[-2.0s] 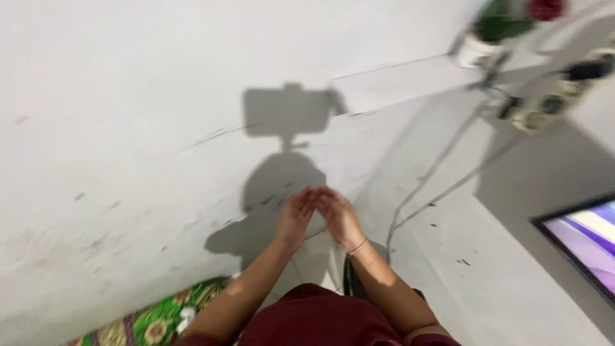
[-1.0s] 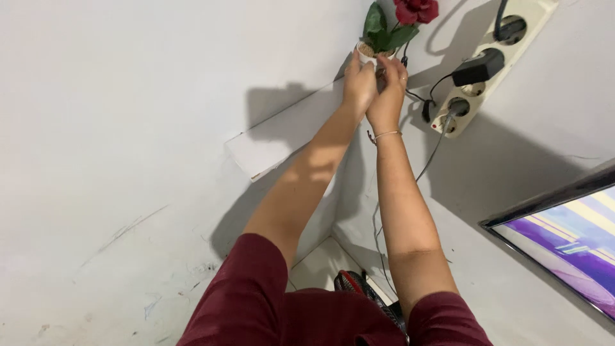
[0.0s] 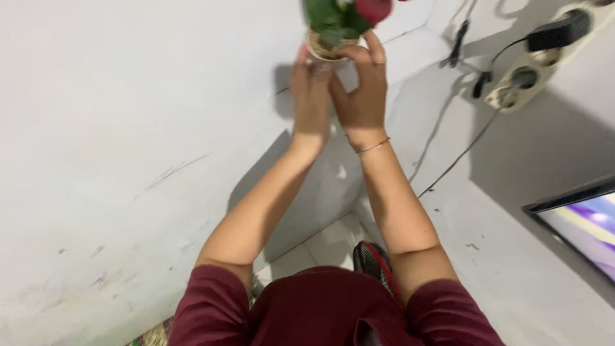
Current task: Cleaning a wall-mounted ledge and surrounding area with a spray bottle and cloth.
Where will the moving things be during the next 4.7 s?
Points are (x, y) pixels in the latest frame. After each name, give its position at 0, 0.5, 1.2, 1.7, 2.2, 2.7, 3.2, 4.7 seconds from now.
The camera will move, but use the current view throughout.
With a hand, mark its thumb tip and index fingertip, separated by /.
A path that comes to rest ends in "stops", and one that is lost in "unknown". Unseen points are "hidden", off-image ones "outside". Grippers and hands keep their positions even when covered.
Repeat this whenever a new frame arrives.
red rose in white pot: (339, 23) (62, 209) (173, 330) (189, 323) hidden hidden hidden hidden
left hand: (328, 71)/(315, 45) (76, 243)/(79, 218) (195, 338)/(197, 332) (209, 325)/(202, 329) (225, 321)/(235, 322) outside outside outside
right hand: (334, 70)/(345, 51) (112, 228)/(109, 210) (189, 338)/(187, 331) (202, 326)/(198, 322) (212, 326)/(211, 325) outside outside outside

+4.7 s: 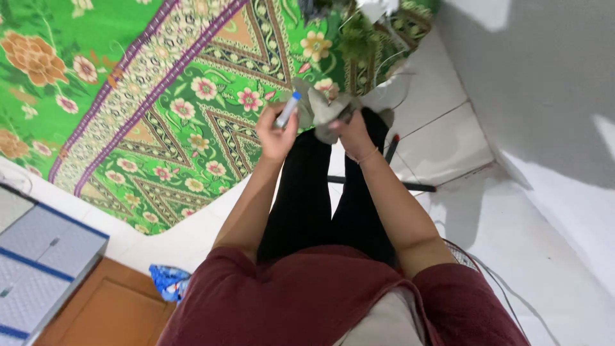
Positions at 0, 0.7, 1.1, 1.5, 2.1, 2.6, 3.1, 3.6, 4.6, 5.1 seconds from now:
clear spray bottle with blue nozzle: (296, 106) outside outside outside outside outside outside outside outside outside
gray cleaning cloth: (332, 113) outside outside outside outside outside outside outside outside outside
left hand: (294, 110)/(287, 105) outside outside unknown
right hand: (345, 109)/(344, 93) outside outside outside outside outside outside outside outside outside

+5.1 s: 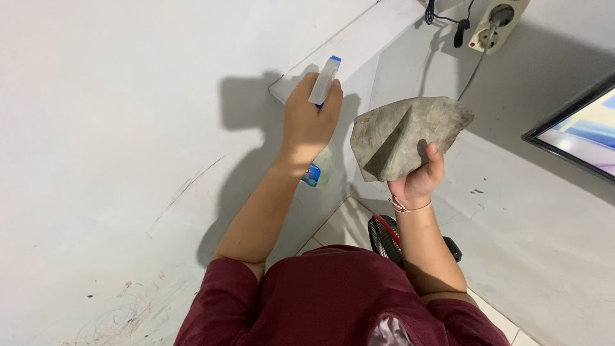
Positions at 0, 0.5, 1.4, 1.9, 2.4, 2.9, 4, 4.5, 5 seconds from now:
clear spray bottle with blue nozzle: (319, 136) (313, 141) (303, 153) (277, 183) (268, 179) (271, 177) (281, 161) (285, 165) (293, 170)
gray cleaning cloth: (407, 135) (398, 135) (392, 138) (404, 115) (363, 63) (348, 50) (341, 58) (328, 98) (379, 56)
left hand: (336, 81)/(329, 97) (331, 89)/(326, 102) (318, 104)/(313, 121) (284, 139)/(287, 146) (269, 140)/(274, 139) (273, 139)/(278, 140) (288, 124)/(291, 125) (288, 130)/(293, 127) (302, 136)/(305, 134)
right hand: (433, 145)/(420, 118) (423, 143)/(410, 117) (418, 139)/(403, 118) (418, 121)/(404, 100) (357, 85)/(362, 69) (344, 59)/(348, 45) (333, 77)/(344, 65) (330, 89)/(342, 89) (375, 61)/(383, 52)

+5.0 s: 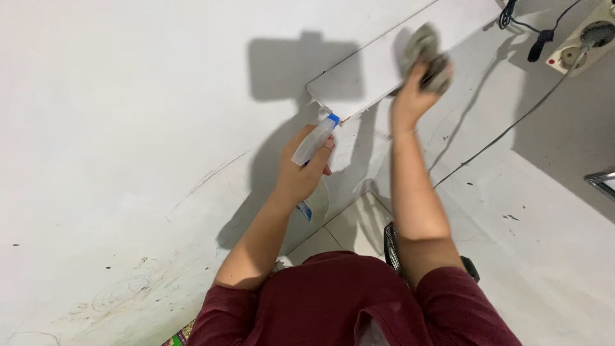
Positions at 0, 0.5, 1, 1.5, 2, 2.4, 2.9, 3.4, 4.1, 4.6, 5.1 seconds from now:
clear spray bottle with blue nozzle: (313, 177) (318, 179) (345, 184) (339, 177) (325, 168) (310, 170) (318, 169) (312, 168) (294, 172) (293, 173) (345, 162)
gray cleaning cloth: (428, 58) (449, 60) (400, 122) (399, 125) (429, 91) (430, 56) (445, 45) (357, 110) (392, 77) (368, 101) (476, 25)
left hand: (329, 143)/(332, 140) (334, 145)/(337, 141) (374, 151)/(375, 151) (364, 141)/(366, 143) (342, 137)/(346, 135) (320, 135)/(326, 135) (329, 134)/(335, 133) (318, 135)/(324, 132) (300, 138)/(307, 135) (302, 142)/(308, 140) (360, 134)/(366, 131)
right hand: (422, 63)/(434, 54) (449, 63)/(456, 51) (416, 116)/(396, 103) (436, 114)/(400, 95) (429, 91)/(426, 79) (419, 55)/(431, 53) (437, 39)/(456, 33) (385, 81)/(412, 78) (382, 83)/(387, 83) (357, 99)/(362, 97) (469, 21)/(486, 12)

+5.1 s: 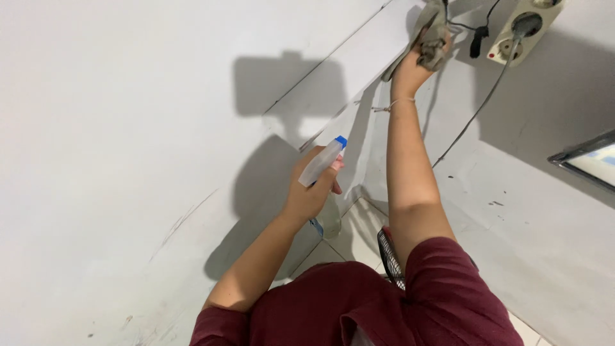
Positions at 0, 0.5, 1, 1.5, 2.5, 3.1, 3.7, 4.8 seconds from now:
clear spray bottle with blue nozzle: (325, 195) (373, 160) (379, 146) (379, 143) (348, 173) (342, 141) (329, 126) (321, 135)
gray cleaning cloth: (430, 37) (395, 79) (412, 58) (398, 71) (406, 17) outside outside outside
left hand: (335, 166)/(341, 161) (391, 132)/(394, 129) (398, 116)/(399, 116) (391, 112)/(394, 110) (368, 142)/(370, 141) (357, 75)/(359, 73) (336, 36)/(351, 60) (328, 88)/(335, 88)
right hand: (423, 34)/(437, 23) (399, 71)/(409, 58) (412, 60)/(430, 48) (398, 67)/(413, 57) (404, 27)/(416, 24) (424, 14)/(438, 10) outside outside

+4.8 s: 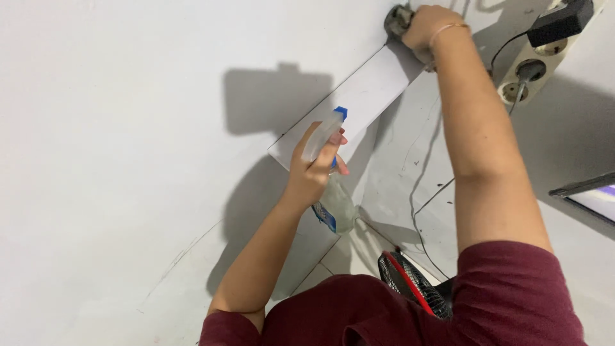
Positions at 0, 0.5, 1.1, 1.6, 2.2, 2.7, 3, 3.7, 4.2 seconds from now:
clear spray bottle with blue nozzle: (330, 181) (327, 182) (327, 182) (301, 216) (264, 243) (257, 258) (250, 265) (250, 281) (249, 274)
gray cleaning cloth: (404, 27) (337, 81) (353, 86) (369, 56) (353, 73) (271, 153) (297, 118) (310, 145) (327, 166)
left hand: (339, 134)/(344, 131) (313, 139)/(328, 133) (309, 141)/(322, 132) (278, 183)/(294, 172) (233, 208)/(252, 195) (227, 221)/(245, 200) (221, 229)/(242, 210) (228, 238)/(250, 228) (230, 230)/(249, 220)
right hand: (411, 35)/(418, 29) (352, 91)/(361, 89) (355, 90)/(366, 87) (365, 69)/(385, 68) (334, 104)/(344, 100) (271, 165)/(287, 161) (283, 148)/(286, 140) (310, 187)/(326, 165) (325, 186)/(336, 172)

